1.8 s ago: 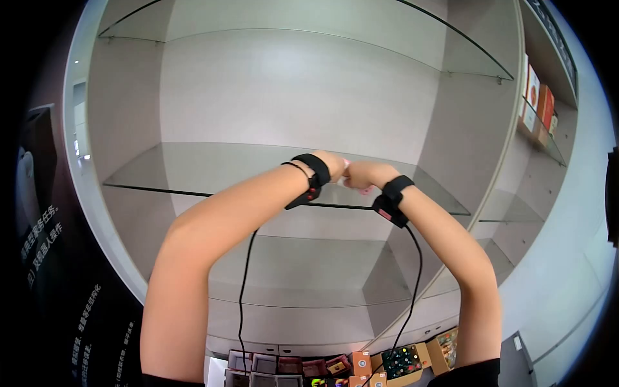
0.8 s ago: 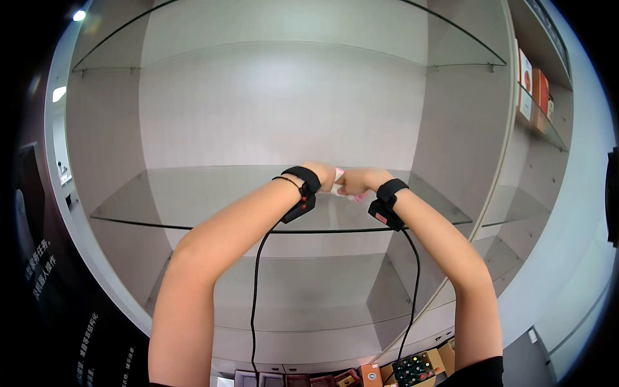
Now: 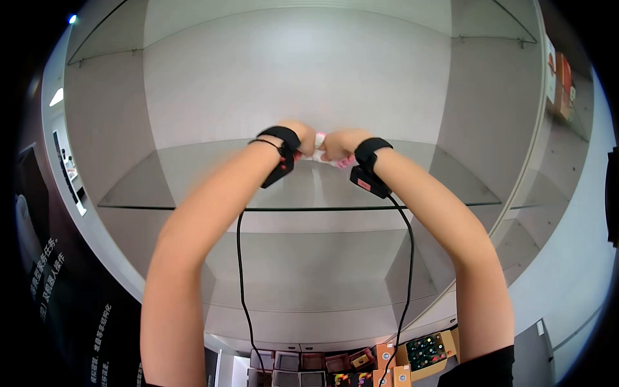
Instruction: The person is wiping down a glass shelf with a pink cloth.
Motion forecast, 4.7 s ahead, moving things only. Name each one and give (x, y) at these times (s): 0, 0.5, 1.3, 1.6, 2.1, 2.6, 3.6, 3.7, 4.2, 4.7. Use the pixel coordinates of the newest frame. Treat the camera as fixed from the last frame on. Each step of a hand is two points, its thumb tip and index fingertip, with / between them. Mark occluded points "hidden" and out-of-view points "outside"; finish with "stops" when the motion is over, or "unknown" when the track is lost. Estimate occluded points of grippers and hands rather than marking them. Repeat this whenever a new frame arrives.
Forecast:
pink and white cloth: (320, 149) (336, 157) (390, 177) (456, 180) (422, 180) (445, 168) (417, 156) (426, 156) (382, 147) (449, 160)
left hand: (300, 148)/(292, 148) (313, 160)/(312, 161) (376, 185)/(367, 182) (450, 191)/(440, 188) (412, 192)/(400, 193) (434, 171)/(424, 165) (403, 153)/(398, 152) (412, 154)/(406, 152) (371, 149)/(364, 150) (445, 168)/(434, 163)
right hand: (323, 153)/(332, 154) (340, 172)/(349, 171) (399, 188)/(402, 188) (458, 186)/(449, 178) (431, 187)/(422, 185) (457, 178)/(458, 182) (421, 163)/(425, 160) (428, 164)/(429, 161) (397, 154)/(393, 153) (457, 169)/(453, 164)

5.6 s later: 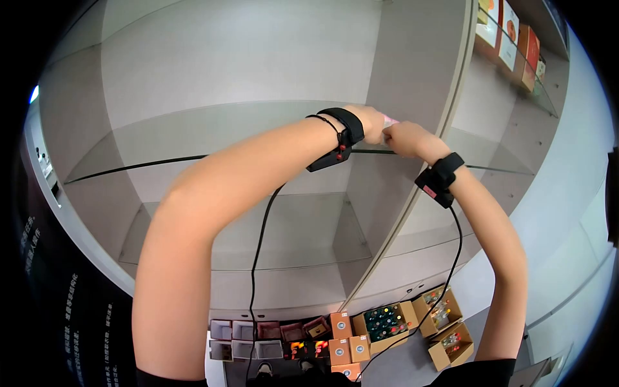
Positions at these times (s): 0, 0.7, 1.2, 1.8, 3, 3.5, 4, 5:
pink and white cloth: (388, 124) (202, 138) (214, 322) (311, 228) (336, 240) (354, 217) (344, 193) (341, 211)
left hand: (377, 136)/(366, 130) (188, 144)/(181, 146) (186, 325)/(187, 307) (231, 297)/(234, 287) (327, 245)/(331, 240) (352, 219)/(352, 220) (338, 192)/(338, 190) (339, 215)/(338, 214)
right hand: (395, 139)/(390, 139) (216, 143)/(222, 146) (242, 325)/(224, 318) (332, 245)/(320, 231) (335, 254)/(335, 245) (352, 226)/(356, 223) (340, 196)/(341, 195) (339, 217)/(340, 220)

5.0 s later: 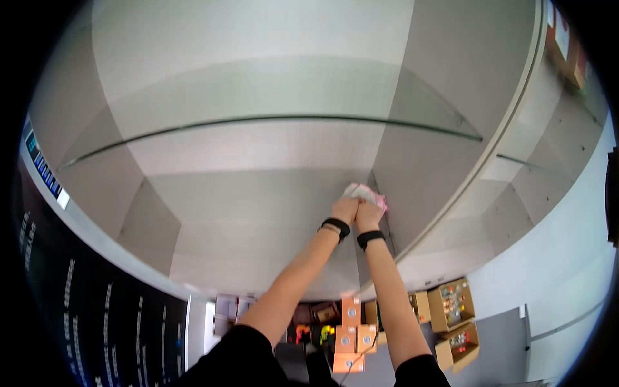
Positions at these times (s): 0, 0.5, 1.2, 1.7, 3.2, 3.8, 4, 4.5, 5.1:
pink and white cloth: (365, 195) (365, 205) (367, 222) (367, 225) (364, 226) (363, 225) (362, 225) (363, 227) (359, 221)
left hand: (361, 201)/(360, 200) (361, 209)/(361, 207) (360, 229)/(361, 223) (357, 234)/(357, 232) (355, 239)/(356, 229) (356, 235)/(356, 231) (357, 237)/(356, 229) (355, 239)/(354, 233) (353, 233)/(351, 229)
right hand: (362, 203)/(362, 206) (361, 212)/(363, 209) (358, 237)/(364, 223) (356, 241)/(364, 223) (358, 241)/(365, 227) (357, 242)/(364, 230) (358, 241)/(364, 229) (359, 243)/(361, 231) (357, 238)/(359, 225)

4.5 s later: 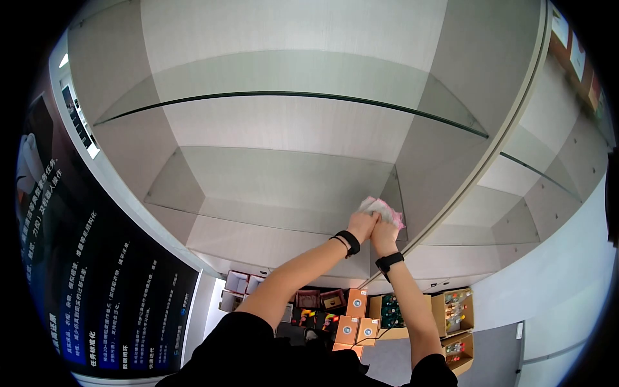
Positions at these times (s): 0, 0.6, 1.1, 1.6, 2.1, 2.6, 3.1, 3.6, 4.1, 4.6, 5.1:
pink and white cloth: (382, 210) (379, 205) (378, 206) (377, 205) (378, 205) (377, 205) (376, 200) (375, 198) (368, 203) (359, 208) (356, 180)
left hand: (373, 219)/(373, 214) (372, 214)/(371, 211) (371, 216)/(372, 209) (371, 214)/(371, 208) (371, 214)/(371, 205) (370, 216)/(371, 205) (370, 209)/(370, 203) (370, 209)/(369, 202) (361, 220)/(362, 214) (351, 224)/(351, 214) (352, 193)/(350, 185)
right hand: (376, 224)/(379, 214) (375, 220)/(379, 208) (374, 218)/(378, 210) (372, 218)/(378, 208) (373, 218)/(377, 207) (374, 219)/(375, 205) (372, 214)/(375, 205) (371, 214)/(375, 204) (365, 221)/(366, 212) (359, 224)/(356, 211) (353, 192)/(354, 185)

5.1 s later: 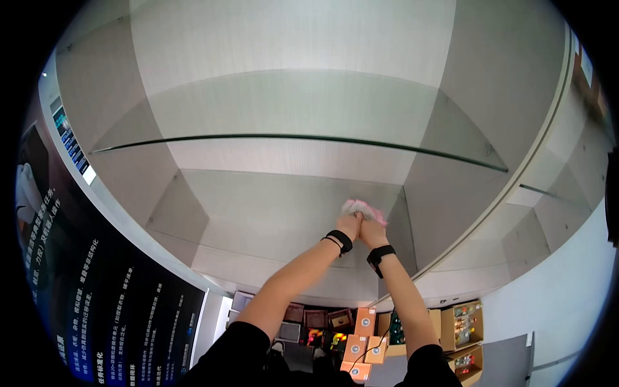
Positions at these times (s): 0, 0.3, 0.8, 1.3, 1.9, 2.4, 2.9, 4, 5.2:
pink and white cloth: (364, 210) (360, 229) (355, 197) (352, 216) (349, 218) (341, 238) (340, 246) (339, 243) (333, 230)
left hand: (359, 223)/(357, 215) (354, 241)/(353, 231) (353, 203)/(353, 197) (346, 230)/(347, 222) (344, 230)/(343, 222) (336, 253)/(336, 242) (331, 257)/(333, 246) (331, 256)/(334, 243) (329, 243)/(327, 233)
right hand: (361, 223)/(361, 215) (358, 242)/(356, 230) (356, 203)/(354, 208) (348, 233)/(349, 228) (345, 232)/(345, 223) (338, 255)/(338, 242) (337, 265)/(334, 248) (335, 260)/(335, 242) (331, 245)/(326, 230)

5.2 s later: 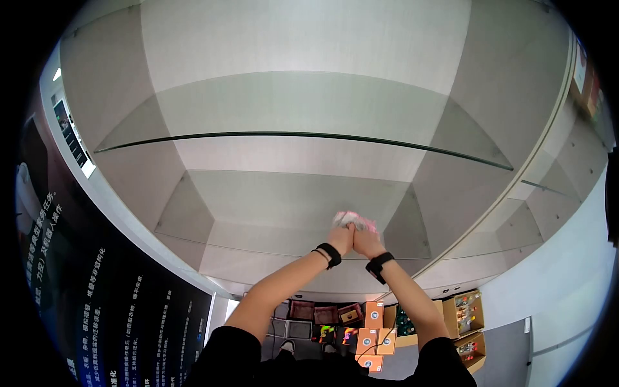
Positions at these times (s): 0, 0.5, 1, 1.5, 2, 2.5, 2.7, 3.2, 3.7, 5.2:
pink and white cloth: (356, 222) (350, 220) (348, 208) (346, 209) (347, 208) (347, 208) (347, 207) (346, 204) (346, 204) (335, 209)
left hand: (352, 234)/(350, 225) (346, 234)/(344, 224) (344, 218)/(342, 211) (342, 221)/(341, 214) (342, 219)/(342, 211) (342, 219)/(342, 211) (341, 218)/(341, 210) (341, 216)/(341, 208) (341, 215)/(341, 207) (331, 223)/(328, 213)
right hand: (355, 235)/(349, 223) (352, 237)/(346, 224) (346, 222)/(345, 213) (344, 223)/(344, 214) (343, 220)/(347, 211) (344, 222)/(347, 212) (344, 221)/(346, 210) (343, 217)/(346, 207) (342, 218)/(345, 206) (335, 222)/(330, 213)

